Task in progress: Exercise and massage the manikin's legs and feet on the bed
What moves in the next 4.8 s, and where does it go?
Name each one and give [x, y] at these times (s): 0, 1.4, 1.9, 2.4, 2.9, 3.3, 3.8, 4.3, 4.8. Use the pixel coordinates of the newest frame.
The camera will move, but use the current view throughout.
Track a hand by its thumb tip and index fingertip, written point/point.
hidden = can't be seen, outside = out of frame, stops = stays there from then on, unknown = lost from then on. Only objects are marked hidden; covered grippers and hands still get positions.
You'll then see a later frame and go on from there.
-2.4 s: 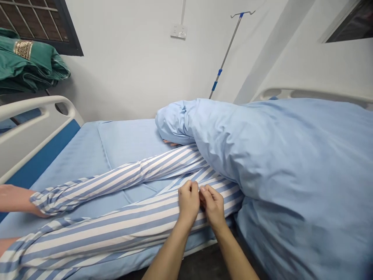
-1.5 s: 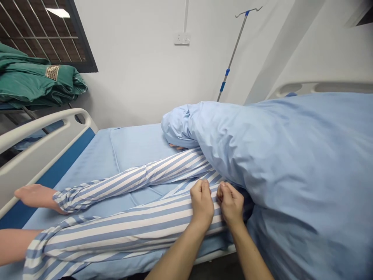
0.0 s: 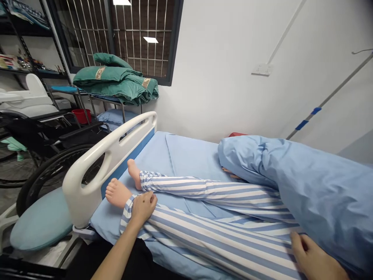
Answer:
manikin's left leg in striped pajamas: [201, 237] [193, 231] [197, 233] [200, 236] [205, 236] stops
left hand: [153, 195]/[152, 201] [158, 193]/[158, 201] [158, 189]/[155, 199] [165, 195]/[162, 203] [175, 194]/[174, 204] [174, 198]/[174, 208] [180, 194]/[177, 204] stops
right hand: [287, 234]/[295, 246] [158, 194]/[160, 205] [162, 194]/[159, 204] [172, 195]/[174, 207] [179, 196]/[174, 205] [175, 199]/[178, 211] [183, 201]/[182, 207] [182, 201]/[182, 204] [184, 202]/[183, 204]

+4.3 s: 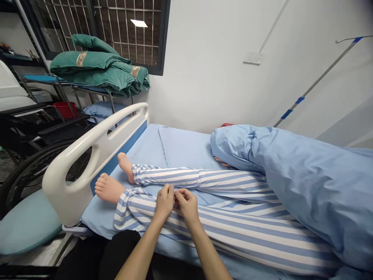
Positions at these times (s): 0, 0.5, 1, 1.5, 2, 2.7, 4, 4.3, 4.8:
left hand: [172, 186]/[171, 195] [173, 186]/[171, 195] [174, 184]/[175, 193] [177, 186]/[178, 194] [185, 188]/[184, 197] [198, 187]/[196, 198] [207, 200]/[211, 207] [210, 204]/[214, 210] [224, 208]/[229, 214]
right hand: [175, 192]/[175, 195] [177, 193]/[176, 195] [179, 193]/[180, 196] [185, 193]/[184, 192] [190, 192]/[192, 201] [204, 194]/[205, 205] [216, 202]/[217, 210] [224, 212]/[224, 219] [235, 213]/[236, 218]

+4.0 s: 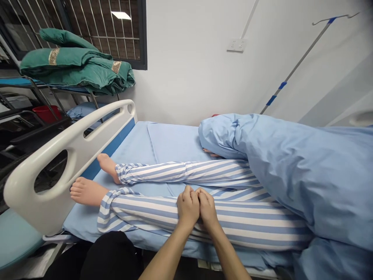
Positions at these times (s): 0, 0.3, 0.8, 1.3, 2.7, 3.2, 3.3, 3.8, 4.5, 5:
left hand: [191, 192]/[195, 198] [194, 195]/[198, 200] [207, 197]/[212, 203] [209, 198]/[211, 206] [224, 200]/[229, 210] [235, 199]/[241, 209] [237, 199]/[244, 209] [240, 204]/[245, 211] [259, 206]/[259, 214] [260, 207]/[260, 216]
right hand: [199, 192]/[199, 200] [207, 201]/[206, 208] [216, 201]/[218, 206] [223, 203]/[222, 209] [235, 203]/[233, 208] [248, 206]/[245, 211] [249, 206]/[247, 211] [257, 208]/[251, 212] [271, 210]/[264, 212] [286, 210]/[276, 208]

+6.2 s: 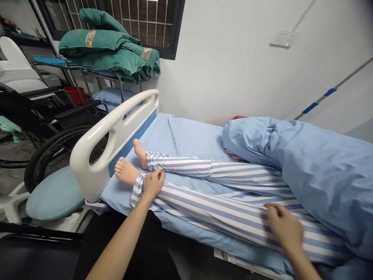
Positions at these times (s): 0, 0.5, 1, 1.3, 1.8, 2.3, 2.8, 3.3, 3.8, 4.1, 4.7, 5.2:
left hand: [162, 172]/[162, 178] [160, 171]/[162, 175] [158, 169]/[162, 172] [165, 168]/[166, 175] [164, 170]/[166, 176] [172, 174]/[171, 180] [174, 173]/[173, 181] [175, 173]/[176, 179] [178, 177]/[178, 182] [182, 174]/[183, 181] [186, 175]/[187, 182] [189, 181]/[189, 189]
right hand: [270, 208]/[266, 207] [159, 173]/[161, 184] [162, 174]/[163, 184] [168, 171]/[168, 180] [168, 172]/[170, 181] [173, 176]/[175, 186] [176, 172]/[176, 181] [180, 173]/[178, 182] [183, 178]/[185, 188] [188, 175]/[185, 184] [192, 175]/[189, 184] [193, 177]/[195, 187]

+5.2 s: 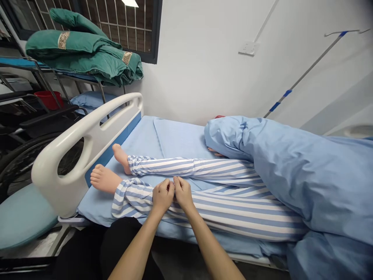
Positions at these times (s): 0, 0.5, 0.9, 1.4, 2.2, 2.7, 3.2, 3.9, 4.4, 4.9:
manikin's left leg in striped pajamas: [189, 208] [189, 207] [190, 209] [190, 208] [184, 205] [181, 203] [180, 202] [187, 204] stops
left hand: [170, 184]/[170, 192] [178, 177]/[179, 185] [177, 183]/[178, 191] [179, 185]/[180, 193] [180, 187]/[182, 192] [180, 185]/[182, 191] [180, 184]/[183, 191] [184, 185]/[184, 194] [186, 180]/[186, 189] [189, 183]/[188, 191]
right hand: [173, 178]/[176, 189] [183, 177]/[181, 185] [180, 175]/[182, 185] [184, 178]/[186, 189] [184, 178]/[187, 189] [183, 177]/[186, 188] [182, 177]/[186, 188] [188, 178]/[190, 188] [190, 178]/[191, 188] [197, 183]/[198, 194]

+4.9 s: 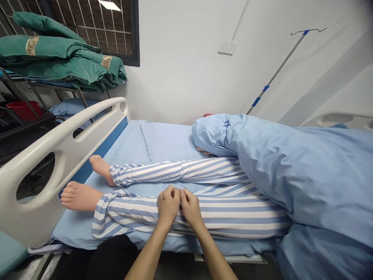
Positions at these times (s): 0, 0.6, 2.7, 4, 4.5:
left hand: [176, 188]/[174, 198] [181, 186]/[179, 196] [209, 192]/[210, 202] [227, 193]/[229, 204] [234, 196]/[236, 206]

